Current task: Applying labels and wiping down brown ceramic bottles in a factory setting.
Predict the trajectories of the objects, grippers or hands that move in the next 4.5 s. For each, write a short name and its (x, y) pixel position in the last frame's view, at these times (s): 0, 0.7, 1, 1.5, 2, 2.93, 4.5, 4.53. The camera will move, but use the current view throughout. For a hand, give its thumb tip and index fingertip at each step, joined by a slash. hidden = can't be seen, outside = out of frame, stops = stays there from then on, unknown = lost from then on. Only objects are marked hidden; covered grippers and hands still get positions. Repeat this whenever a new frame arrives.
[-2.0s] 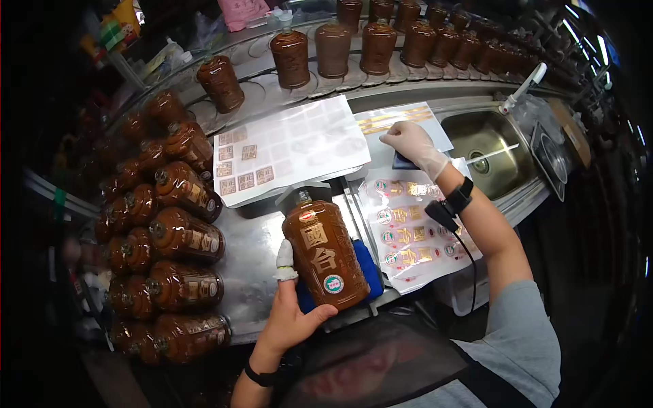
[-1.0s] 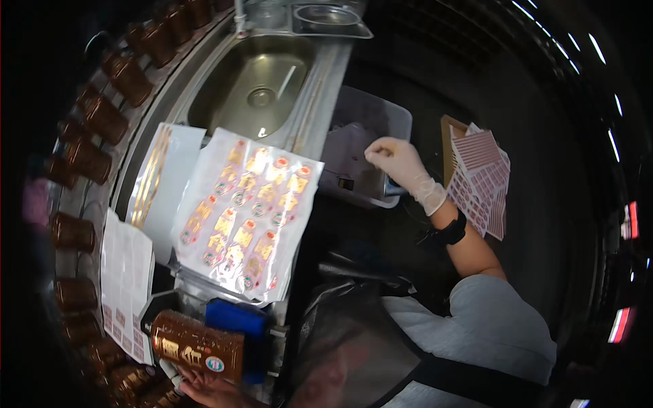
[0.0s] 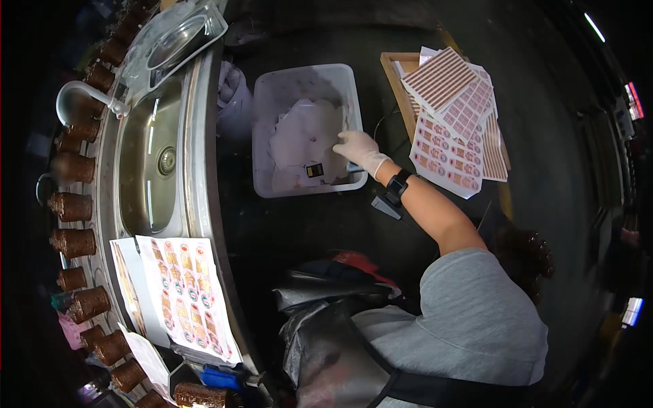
small blue squeegee: (354, 166) (426, 125) (424, 125) (423, 122) (428, 118) (416, 98) (419, 111) (419, 111)
right hand: (338, 145)/(341, 136) (432, 109)/(425, 114) (431, 107)/(424, 111) (430, 112)/(425, 110) (432, 104)/(428, 103) (409, 85)/(404, 78) (401, 100)/(400, 95) (401, 100)/(400, 95)

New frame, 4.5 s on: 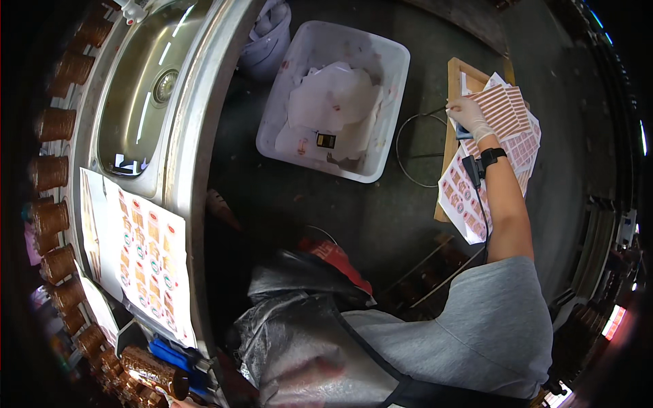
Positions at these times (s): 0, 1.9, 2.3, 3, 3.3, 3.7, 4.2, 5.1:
striped decal sheet: (494, 112) outside (83, 209) (144, 108) (160, 98) (170, 86) (163, 83) (97, 169)
small blue squeegee: (461, 131) (516, 79) (443, 55) (268, 55) (255, 46) (246, 30) (240, 31) (127, 224)
right hand: (448, 111)/(449, 105) (558, 43)/(557, 32) (171, 54)/(148, 63) (206, 38)/(214, 24) (212, 26)/(215, 19) (208, 24)/(208, 14) (207, 16)/(212, 9) (98, 227)/(98, 214)

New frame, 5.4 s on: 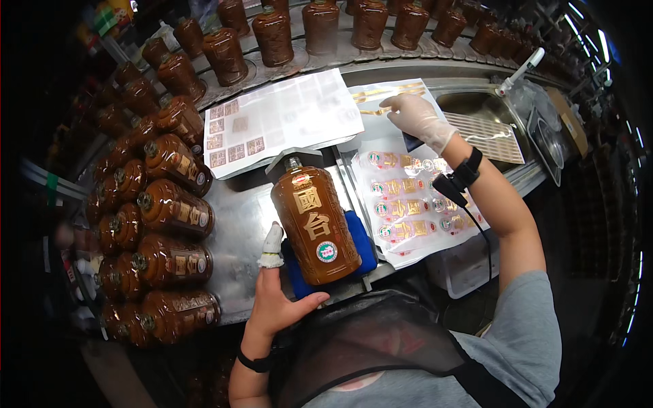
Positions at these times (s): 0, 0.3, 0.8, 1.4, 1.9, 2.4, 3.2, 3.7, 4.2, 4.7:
thin gold decal strip: (380, 111) (375, 111) (370, 116) (415, 162) (416, 249) (339, 274) (339, 266) stops
small blue squeegee: (412, 140) (402, 136) (398, 136) (469, 169) hidden hidden (400, 282) (404, 278) (392, 289) (394, 287)
left hand: (325, 293)/(277, 229) (312, 288)/(266, 231) (294, 275)/(256, 231) (267, 237)/(267, 198) (403, 264)/(401, 234) (312, 280)/(299, 251) (310, 271)/(289, 239) (296, 271)/(279, 243) (321, 271)/(286, 228) (320, 272)/(285, 228)
right hand: (392, 114)/(385, 105) (382, 114)/(380, 112) (381, 115)/(381, 113) (427, 146)/(428, 146) (443, 240)/(437, 235) (366, 263)/(367, 259) (360, 256)/(368, 255) (366, 248)/(367, 246) (350, 260)/(353, 228) (351, 260)/(354, 232)

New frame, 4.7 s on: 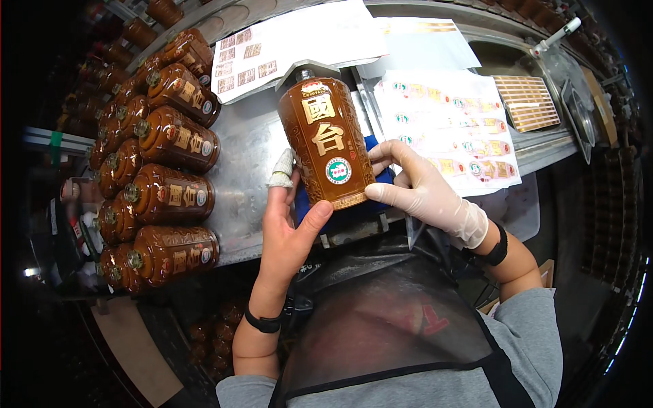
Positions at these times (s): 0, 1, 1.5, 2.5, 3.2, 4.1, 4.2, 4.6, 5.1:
thin gold decal strip: (350, 200) (348, 203) (352, 200) (359, 196) (352, 198) (351, 199) (349, 199) (363, 195) (362, 195)
small blue squeegee: (415, 231) (412, 231) (423, 218) (442, 192) (393, 208) (426, 194) (432, 217) (415, 217) (417, 218)

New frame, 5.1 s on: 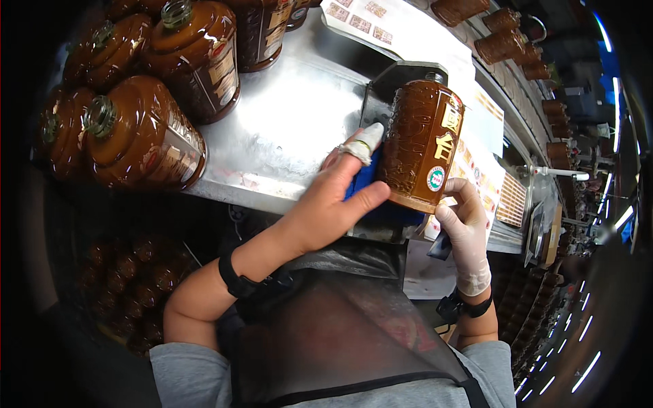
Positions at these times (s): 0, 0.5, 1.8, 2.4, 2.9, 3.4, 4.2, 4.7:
small blue squeegee: (441, 245) (442, 245) (441, 246) (438, 245) (428, 244) (436, 246) (470, 268) (459, 254)
left hand: (379, 185)/(375, 135) (382, 185)/(380, 139) (356, 218)/(352, 190) (359, 232)/(358, 190) (388, 244)/(395, 202) (414, 216)/(442, 194) (362, 225)/(381, 183) (363, 227)/(386, 191)
right hand: (433, 206)/(442, 188) (434, 206)/(443, 188) (436, 203)/(442, 186) (432, 203)/(439, 187) (421, 203)/(429, 186) (433, 212)/(429, 192) (454, 239)/(452, 229) (449, 221)/(446, 216)

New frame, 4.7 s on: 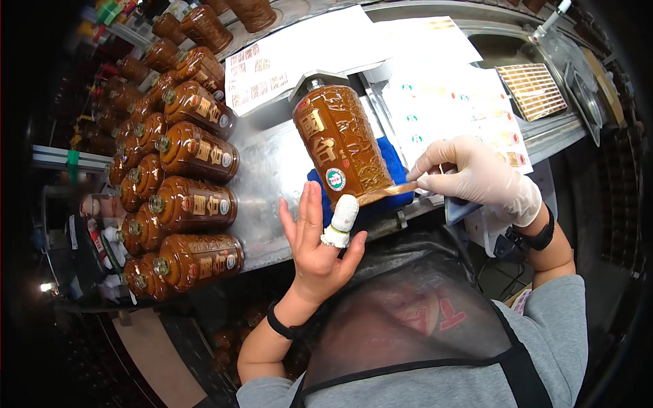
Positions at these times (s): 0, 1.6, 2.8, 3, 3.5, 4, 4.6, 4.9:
thin gold decal strip: (384, 193) (374, 196) (383, 192) (384, 191) (373, 196) (396, 186) (373, 197) (373, 197)
small blue squeegee: (460, 209) (446, 208) (440, 207) (440, 209) (443, 211) (445, 208) (442, 217) (439, 214)
left hand: (357, 235)/(346, 201) (350, 233)/(329, 199) (379, 208)/(393, 185) (380, 199)/(369, 158) (351, 230)/(336, 199) (371, 216)/(376, 193) (367, 210)/(337, 171) (351, 226)/(340, 199)
right hand: (425, 185)/(422, 180) (408, 180)/(412, 187) (402, 175)/(401, 178) (401, 177)/(400, 182) (405, 180)/(405, 186) (405, 178)/(404, 184) (405, 183)/(404, 184) (401, 179)/(401, 183)

